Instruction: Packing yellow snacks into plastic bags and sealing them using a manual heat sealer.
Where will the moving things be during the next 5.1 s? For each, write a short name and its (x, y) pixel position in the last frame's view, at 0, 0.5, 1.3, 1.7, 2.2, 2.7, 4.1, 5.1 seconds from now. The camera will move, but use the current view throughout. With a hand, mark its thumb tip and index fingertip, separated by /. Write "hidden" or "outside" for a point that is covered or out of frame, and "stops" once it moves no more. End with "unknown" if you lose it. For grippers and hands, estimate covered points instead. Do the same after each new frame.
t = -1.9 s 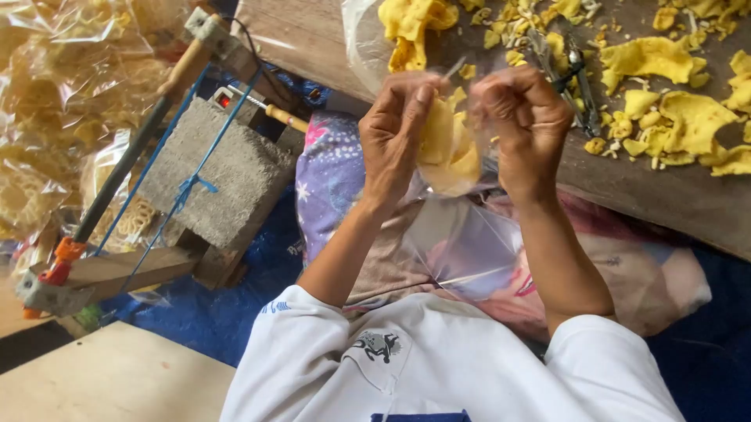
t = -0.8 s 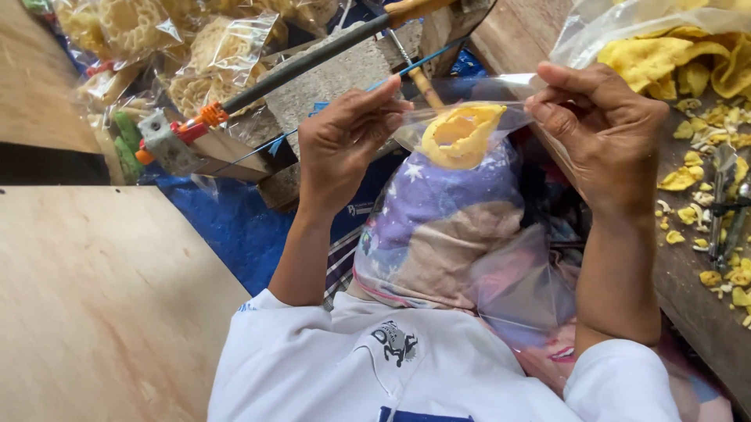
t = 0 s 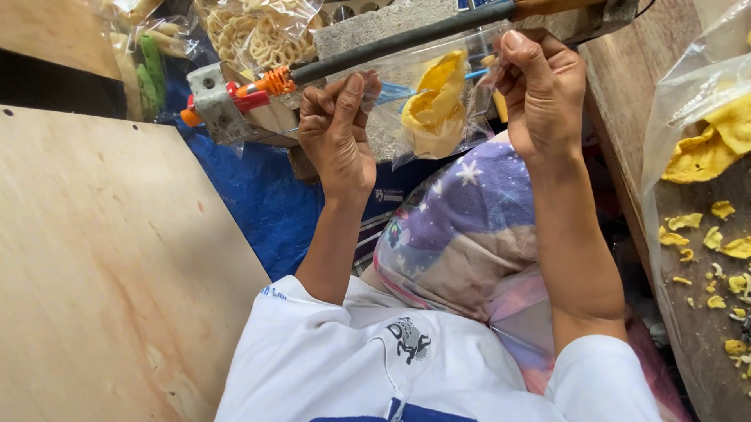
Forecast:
small clear bag filled with yellow snacks: (434, 100) (431, 96) (481, 245) hidden hidden hidden hidden hidden
small clear plastic bag: hidden hidden hidden hidden (553, 344) (614, 388) (574, 183) (721, 350)
long curled yellow cracker: (698, 156) (698, 156) (698, 156) (698, 156) (698, 156) (698, 156) (698, 156) outside
left hand: (355, 91)/(330, 110) (349, 88)/(324, 108) (477, 210)/(470, 208) (516, 369)/(535, 354) (569, 352)/(570, 354) (626, 366)/(617, 356) (536, 197)/(545, 189) (654, 230)/(726, 319)
right hand: (514, 45)/(513, 48) (509, 35)/(500, 39) (554, 175)/(550, 176) (622, 248)/(617, 239) (633, 369)/(637, 341) (654, 396)/(686, 376) outside outside

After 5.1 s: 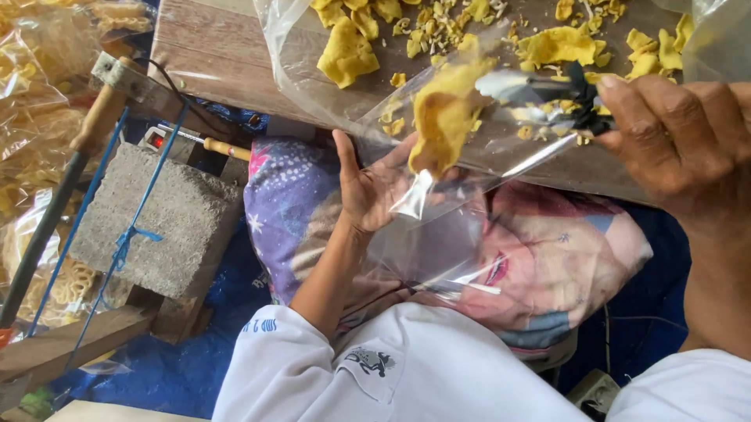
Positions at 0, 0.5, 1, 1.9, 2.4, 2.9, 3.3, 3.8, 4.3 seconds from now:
small clear plastic bag: (452, 152) (381, 223) (313, 172) (324, 111) (317, 111) (254, 169) (259, 164) (315, 126) (405, 174)
metal tongs with black tie: (563, 96) (460, 147) (409, 68) (470, 14) (426, 86) (374, 34) (365, 21) (464, 13) (487, 124)
long curled yellow cracker: (444, 117) (362, 175) (303, 152) (319, 110) (318, 111) (247, 178) (261, 173) (314, 130) (384, 168)
folded yellow cracker: (346, 55) (346, 55) (346, 55) (346, 55) (326, 45) (307, 36) (292, 18) (340, 29) (415, 160)
left hand: (336, 134)/(419, 137) (320, 224)/(372, 187) (288, 164)/(302, 141) (322, 132)/(306, 99) (300, 119)/(292, 92) (237, 200)/(226, 187) (250, 189)/(233, 157) (330, 161)/(300, 105) (385, 199)/(392, 130)
right hand: (599, 104)/(608, 78) (477, 140)/(492, 116) (426, 86)/(418, 58) (482, 42)/(488, 3) (439, 103)/(438, 65) (389, 50)/(387, 22) (377, 34)/(388, 11) (492, 33)/outside (517, 138)/(503, 99)

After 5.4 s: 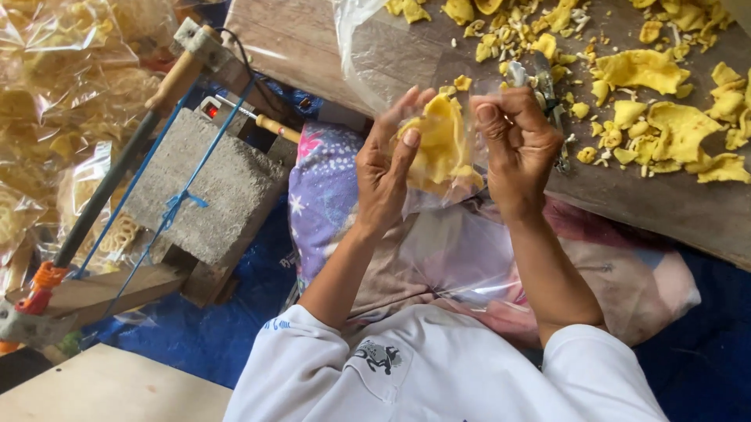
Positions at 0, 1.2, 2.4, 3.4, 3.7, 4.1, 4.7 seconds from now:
small clear plastic bag: (444, 147) (310, 171) (140, 221) (144, 221) (182, 210) (407, 204) (585, 202)
long curled yellow cracker: (437, 147) (295, 180) (139, 230) (140, 224) (179, 217) (392, 204) (559, 200)
folded yellow cracker: (452, 152) (285, 177) (137, 244) (146, 241) (149, 209) (425, 196) (623, 207)
left hand: (418, 131)/(415, 89) (237, 150)/(246, 155) (76, 257)/(79, 279) (91, 255)/(94, 279) (107, 257)/(75, 266) (375, 206)/(374, 204) (423, 192)/(422, 186)
right hand: (480, 108)/(475, 101) (353, 108)/(361, 116) (140, 158)/(155, 150) (143, 153)/(146, 151) (208, 170)/(208, 170) (394, 208)/(389, 192) (687, 178)/(687, 189)

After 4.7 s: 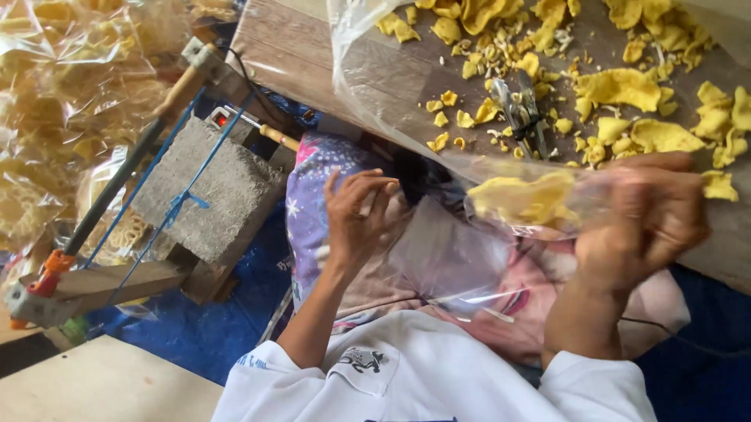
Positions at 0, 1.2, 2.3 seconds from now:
small clear plastic bag: hidden (496, 277) (388, 158)
metal tongs with black tie: (523, 117) (523, 117) (523, 95)
left hand: (397, 192)/(395, 187) (501, 262)/(502, 261) (352, 150)/(359, 153)
right hand: (629, 179)/(632, 190) (524, 253)/(522, 256) (519, 117)/(544, 91)

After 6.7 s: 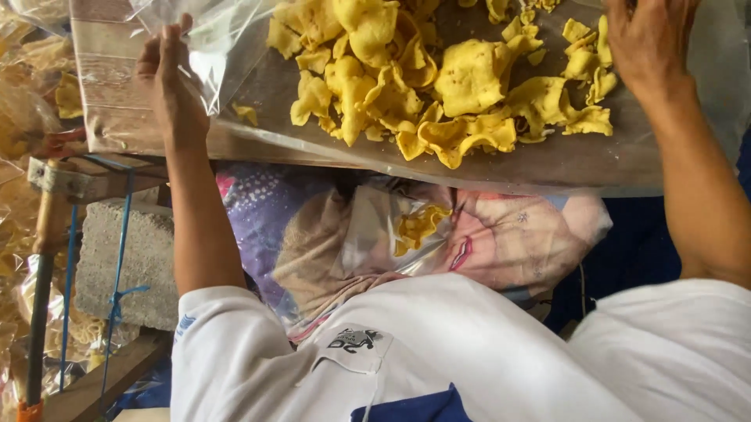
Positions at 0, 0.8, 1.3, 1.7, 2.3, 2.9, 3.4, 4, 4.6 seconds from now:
small clear plastic bag: (217, 47) (255, 117) (306, 162) (337, 159) (323, 145) (351, 67) (363, 154) (355, 184) (375, 192)
metal tongs with black tie: hidden hidden (467, 195) (459, 190) (552, 113) outside (462, 59) outside outside
wavy yellow cracker: (420, 227) (420, 227) (414, 214) (416, 219) (445, 147) outside (261, 182) (300, 188) (363, 175)
left hand: (174, 36)/(179, 52) (201, 93)/(210, 97) (264, 179)/(276, 172) (291, 164)/(299, 161) (285, 145)/(296, 138) (276, 71)/(299, 58) (266, 107)/(371, 124) (334, 214)/(344, 127) (376, 201)/(357, 144)

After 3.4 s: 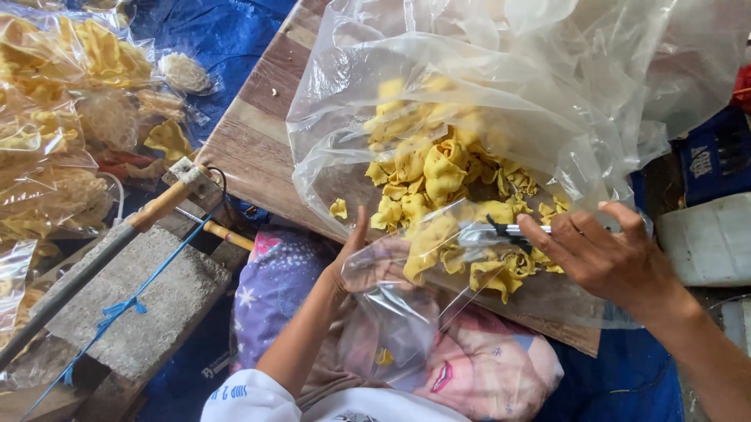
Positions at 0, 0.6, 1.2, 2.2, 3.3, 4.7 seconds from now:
small clear plastic bag: (411, 270) (403, 287) (397, 305) (432, 286) (457, 307) (501, 257)
metal tongs with black tie: (507, 234) (700, 120) (578, 247) (527, 302) (578, 256) (642, 261)
wavy yellow cracker: (432, 244) (396, 267) (404, 285) (444, 284) (463, 305) (513, 266)
large flat yellow cracker: (498, 213) (498, 213) (498, 213) (498, 213) (511, 214) (547, 239)
left hand: (361, 215)/(422, 253) (387, 301)/(404, 247) (398, 311)/(392, 265) (432, 306)/(426, 274) (447, 330)/(438, 283) (502, 276)/(515, 227)
right hand: (566, 219)/(522, 212) (701, 154)/(723, 160) (596, 266)/(601, 241) (551, 318)/(548, 291) (589, 271)/(599, 258) (658, 274)/(672, 258)

